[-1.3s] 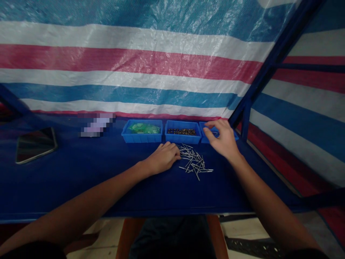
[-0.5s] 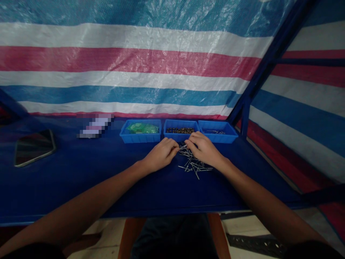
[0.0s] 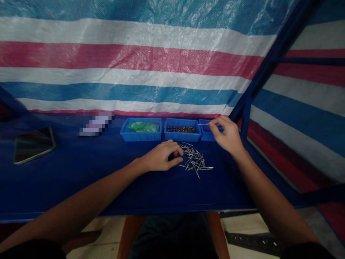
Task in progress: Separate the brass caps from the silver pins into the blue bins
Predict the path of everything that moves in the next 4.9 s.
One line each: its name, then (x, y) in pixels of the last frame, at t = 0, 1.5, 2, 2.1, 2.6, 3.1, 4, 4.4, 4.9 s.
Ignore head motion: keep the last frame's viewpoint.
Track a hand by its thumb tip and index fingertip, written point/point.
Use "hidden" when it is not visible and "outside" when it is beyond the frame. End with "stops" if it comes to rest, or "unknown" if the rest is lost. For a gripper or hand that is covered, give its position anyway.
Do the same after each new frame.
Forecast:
silver pin: hidden hidden hidden hidden hidden (181, 148) (189, 134) hidden hidden
left hand: (183, 160)/(182, 158) (178, 145)/(177, 151) (179, 152)/(182, 151) (178, 153)/(179, 152) (180, 154)/(180, 155) (177, 144)/(176, 148) (179, 148)/(179, 149) (178, 152)/(175, 154) (177, 144)/(175, 151)
right hand: (209, 124)/(209, 128) (187, 141)/(187, 145) (217, 121)/(219, 120) (209, 123)/(210, 122) (185, 143)/(185, 140) (184, 150)/(185, 149) (195, 135)/(195, 140) (207, 125)/(206, 124) (182, 146)/(184, 149)

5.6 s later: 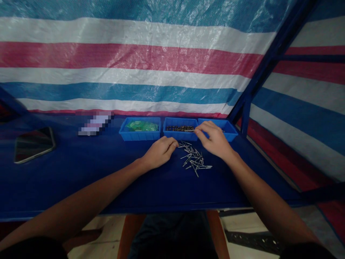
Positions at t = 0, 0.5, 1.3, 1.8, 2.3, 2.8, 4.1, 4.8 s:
left hand: (176, 143)/(177, 148) (183, 158)/(180, 159) (174, 140)/(173, 145) (178, 147)/(176, 148) (177, 144)/(177, 150) (182, 159)/(180, 158) (178, 147)/(178, 152) (181, 159)/(180, 158)
right hand: (196, 130)/(195, 136) (214, 120)/(214, 121) (184, 147)/(184, 147) (186, 142)/(187, 146) (185, 144)/(186, 146) (220, 120)/(221, 117) (183, 143)/(187, 147) (204, 126)/(204, 122)

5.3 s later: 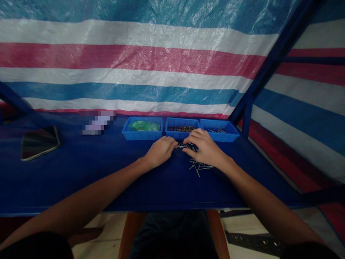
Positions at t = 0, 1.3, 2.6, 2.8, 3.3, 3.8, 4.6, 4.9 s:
silver pin: (181, 147) (213, 152) stops
silver pin: hidden hidden hidden hidden hidden (183, 142) (216, 120) hidden
left hand: (176, 143)/(175, 149) (181, 154)/(181, 152) (182, 146)/(183, 150) (184, 158)/(191, 153) (179, 151)/(181, 149) (180, 144)/(181, 142) (176, 153)/(177, 151) (176, 150)/(176, 152)
right hand: (183, 150)/(184, 145) (228, 118)/(231, 115) (199, 133)/(198, 138) (224, 120)/(227, 116) (193, 134)/(192, 131) (188, 142)/(190, 145) (220, 121)/(218, 124) (212, 122)/(212, 122)

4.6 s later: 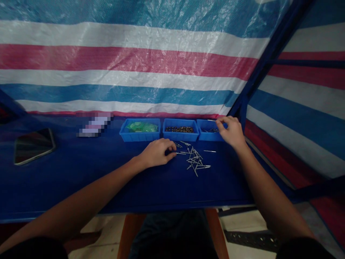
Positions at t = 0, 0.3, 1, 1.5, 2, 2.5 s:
silver pin: hidden hidden (177, 143) (179, 140) (206, 119) hidden
left hand: (174, 153)/(175, 151) (174, 150)/(174, 153) (173, 139)/(172, 146) (174, 141)/(173, 147) (165, 143)/(166, 144) (162, 145)/(162, 144)
right hand: (216, 121)/(215, 124) (208, 123)/(209, 122) (182, 143)/(182, 145) (182, 143)/(182, 143) (212, 121)/(208, 125) (204, 125)/(204, 123)

